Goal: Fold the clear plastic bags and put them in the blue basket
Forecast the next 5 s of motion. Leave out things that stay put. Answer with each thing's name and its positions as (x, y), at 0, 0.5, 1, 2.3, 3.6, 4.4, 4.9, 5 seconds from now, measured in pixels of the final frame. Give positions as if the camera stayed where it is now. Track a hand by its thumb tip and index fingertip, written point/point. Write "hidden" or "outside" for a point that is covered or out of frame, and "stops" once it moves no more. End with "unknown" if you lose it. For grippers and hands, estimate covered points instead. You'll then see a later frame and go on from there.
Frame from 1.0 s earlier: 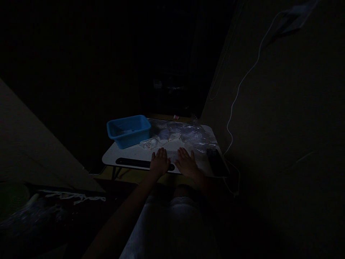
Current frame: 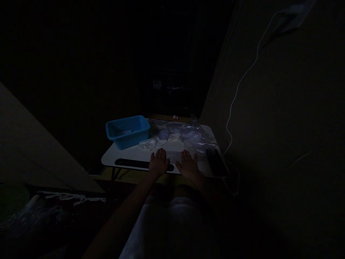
clear plastic bag: (173, 157) (173, 157) (170, 156) (173, 157) (175, 156) (179, 152) (171, 152) (171, 153)
left hand: (168, 158)/(165, 151) (168, 159)/(165, 150) (159, 156)/(156, 148) (167, 158)/(165, 150) unknown
right hand: (176, 161)/(181, 152) (175, 161)/(181, 152) (175, 161)/(181, 152) (176, 162)/(180, 152) (181, 152)/(180, 154) (177, 145)/(176, 146) stops

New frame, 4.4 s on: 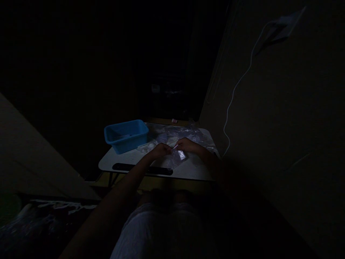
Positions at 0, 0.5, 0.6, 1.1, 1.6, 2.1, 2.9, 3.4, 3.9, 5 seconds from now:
clear plastic bag: (178, 155) (170, 156) (170, 157) (170, 153) (170, 153) (170, 157) (171, 159) (170, 159) (167, 160) (166, 160)
left hand: (172, 153)/(171, 154) (168, 149)/(166, 149) (168, 152)/(167, 152) (166, 152)/(166, 151) (165, 153)/(165, 153) (163, 156)/(165, 155) (166, 161)/(167, 154) stops
right hand: (176, 149)/(175, 150) (174, 152)/(174, 152) (175, 151)/(175, 152) (174, 153)/(174, 153) (176, 153)/(175, 152) (178, 153)/(176, 153) (176, 153)/(175, 149) (176, 155)/(174, 147) (165, 162)/(165, 155) (164, 162)/(165, 155)

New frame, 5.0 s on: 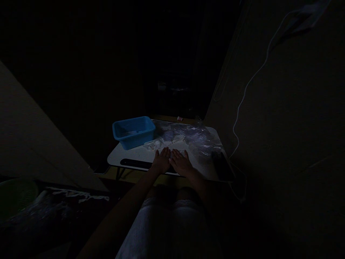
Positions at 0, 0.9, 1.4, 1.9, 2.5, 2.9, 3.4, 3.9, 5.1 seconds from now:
right hand: (169, 159)/(170, 152) (172, 158)/(173, 151) (176, 155)/(181, 148) (175, 156)/(180, 149) (178, 156)/(181, 148) (177, 155)/(176, 147) (178, 156)/(177, 153) (175, 156)/(173, 156) (169, 163)/(169, 153)

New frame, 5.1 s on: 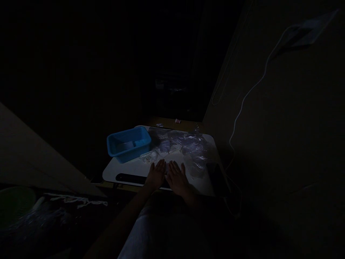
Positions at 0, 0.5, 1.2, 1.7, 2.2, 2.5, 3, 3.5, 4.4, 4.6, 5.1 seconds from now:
left hand: (164, 173)/(166, 163) (165, 172)/(166, 162) (165, 173)/(166, 163) (164, 173)/(166, 163) (167, 175)/(171, 165) (170, 179)/(172, 167) (168, 177)/(170, 166) stops

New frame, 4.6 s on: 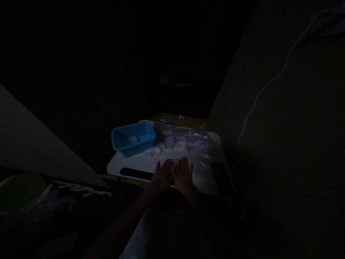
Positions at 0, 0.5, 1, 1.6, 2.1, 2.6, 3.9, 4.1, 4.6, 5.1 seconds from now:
right hand: (173, 168)/(179, 160) (172, 168)/(179, 159) (172, 168)/(179, 159) (173, 169)/(175, 160) (174, 171)/(178, 162) (177, 173)/(183, 165) (178, 176)/(181, 162) (178, 176)/(180, 163) (177, 173)/(179, 164) (179, 167)/(176, 167)

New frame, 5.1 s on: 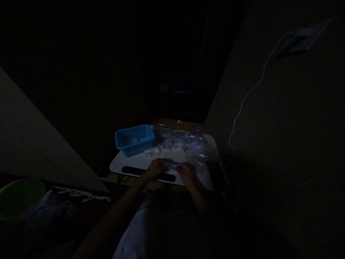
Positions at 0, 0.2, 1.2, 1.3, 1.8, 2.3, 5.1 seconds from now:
left hand: (168, 166)/(168, 167) (168, 160)/(165, 164) (165, 158)/(165, 159) (164, 158)/(165, 159) (165, 160)/(164, 162) (167, 163)/(165, 167) (129, 132)/(130, 132)

